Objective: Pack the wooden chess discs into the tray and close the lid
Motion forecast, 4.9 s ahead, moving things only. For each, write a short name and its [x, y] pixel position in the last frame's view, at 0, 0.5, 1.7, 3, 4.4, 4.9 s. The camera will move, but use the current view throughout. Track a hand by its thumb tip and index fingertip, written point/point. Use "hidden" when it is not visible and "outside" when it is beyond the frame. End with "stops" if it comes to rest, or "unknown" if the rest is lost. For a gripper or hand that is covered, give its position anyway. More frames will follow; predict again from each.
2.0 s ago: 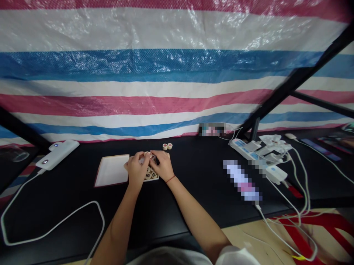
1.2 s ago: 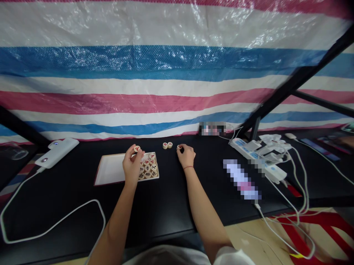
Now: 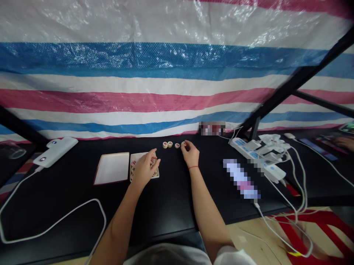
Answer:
wooden chess disc: [185, 144] [177, 144] stops
wooden chess disc: hidden hidden hidden [144, 149] [185, 145] [180, 144]
left hand: [158, 160]/[157, 150] [156, 160]/[157, 151] [152, 155]/[150, 158] [147, 152]/[143, 146] [155, 157]/[156, 149] [154, 157]/[156, 151]
right hand: [181, 144]/[183, 141] [177, 146]/[176, 144] [154, 153]/[154, 153] [183, 148]/[184, 145] [184, 147]/[184, 145] [181, 148]/[180, 145]

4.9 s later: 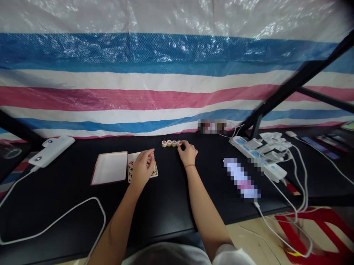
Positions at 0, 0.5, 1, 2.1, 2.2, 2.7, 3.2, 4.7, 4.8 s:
wooden chess disc: hidden hidden hidden hidden hidden hidden [147, 157] [164, 151] [163, 152]
wooden chess disc: hidden hidden hidden hidden hidden [130, 154] [144, 152] [143, 148] [150, 152]
left hand: [152, 157]/[155, 151] [151, 156]/[153, 151] [129, 155]/[133, 152] [134, 161]/[136, 163] [136, 162]/[137, 163] [132, 153]/[132, 150] [145, 151]/[145, 150] [145, 151]/[144, 143] [150, 155]/[151, 147]
right hand: [180, 147]/[180, 144] [179, 147]/[179, 143] [154, 154]/[150, 155] [151, 156]/[152, 160] [151, 156]/[152, 160] [150, 157]/[150, 155] [147, 161]/[145, 154] [164, 154]/[162, 151] [161, 154]/[160, 151]

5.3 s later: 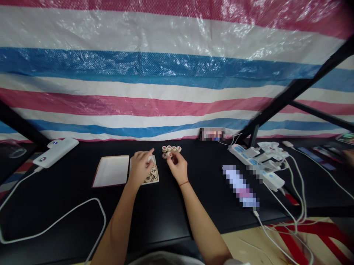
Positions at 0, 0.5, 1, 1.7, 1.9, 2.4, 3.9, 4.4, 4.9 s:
wooden chess disc: hidden hidden hidden hidden hidden [140, 159] [145, 155] [154, 162] [171, 153]
left hand: [150, 159]/[154, 150] [144, 154]/[148, 152] [146, 155]/[149, 153] [141, 161]/[140, 164] [142, 163]/[142, 166] [141, 159]/[142, 159] [148, 158]/[144, 152] [152, 165]/[155, 160] [156, 165]/[158, 158]
right hand: [168, 156]/[168, 153] [166, 156]/[164, 152] [165, 157]/[165, 153] [153, 162]/[151, 164] [153, 162]/[151, 164] [159, 159]/[155, 160] [173, 160]/[171, 155] [153, 167]/[154, 162] [171, 156]/[171, 153]

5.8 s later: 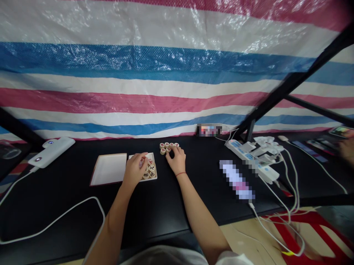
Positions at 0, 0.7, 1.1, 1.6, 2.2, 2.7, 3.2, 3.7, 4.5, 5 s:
wooden chess disc: hidden hidden hidden hidden [153, 160] [178, 151] [175, 153] [174, 152] hidden hidden
wooden chess disc: hidden hidden hidden hidden [149, 158] [141, 152] [143, 153] [153, 159] [174, 151] [174, 150]
left hand: [146, 158]/[148, 154] [143, 157]/[145, 153] [141, 159]/[141, 161] [146, 161]/[144, 165] [150, 157]/[149, 157] [143, 154]/[142, 150] [147, 156]/[143, 151] [152, 162]/[154, 156] [152, 161]/[154, 155] [152, 160]/[152, 153]
right hand: [168, 153]/[168, 148] [169, 154]/[169, 151] [154, 158]/[153, 156] [149, 160]/[149, 161] [150, 162]/[149, 157] [176, 153]/[177, 149] [176, 157]/[175, 155] [153, 162]/[154, 156] [174, 153]/[173, 148] [174, 153]/[173, 149]

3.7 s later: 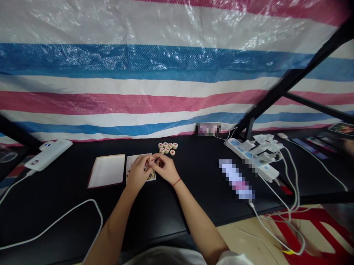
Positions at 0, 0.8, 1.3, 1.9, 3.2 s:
wooden chess disc: [151, 160] [173, 152] stops
left hand: [150, 163]/[152, 157] [150, 162]/[152, 156] [150, 162]/[150, 154] [145, 160]/[144, 162] [144, 157]/[145, 154]
right hand: [151, 163]/[152, 157] [172, 154]/[171, 149] [172, 153]/[172, 149] [158, 155]/[155, 154] [176, 152]/[179, 147]

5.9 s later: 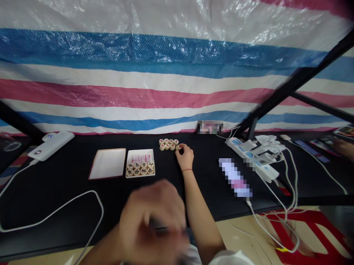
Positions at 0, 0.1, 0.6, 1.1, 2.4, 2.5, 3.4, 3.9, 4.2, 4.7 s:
wooden chess disc: hidden hidden hidden hidden [146, 156] [147, 157] [162, 155] [163, 155] hidden hidden
wooden chess disc: hidden hidden hidden hidden [143, 155] [144, 155] [148, 156] [159, 154] [162, 154] [164, 154]
left hand: [174, 197]/[171, 196] [161, 166]/[160, 170] [133, 150]/[133, 153] [133, 158]/[132, 163] [144, 154]/[144, 152] [146, 155]/[145, 153] [149, 159]/[149, 154] [151, 162]/[152, 153] stops
right hand: [178, 150]/[178, 147] [178, 150]/[178, 146] [177, 149]/[178, 146] [149, 155]/[149, 161] [145, 161]/[144, 153] [145, 160]/[144, 154] [157, 156]/[157, 155] [158, 157]/[158, 152] [163, 157]/[161, 150] [164, 158]/[162, 153]

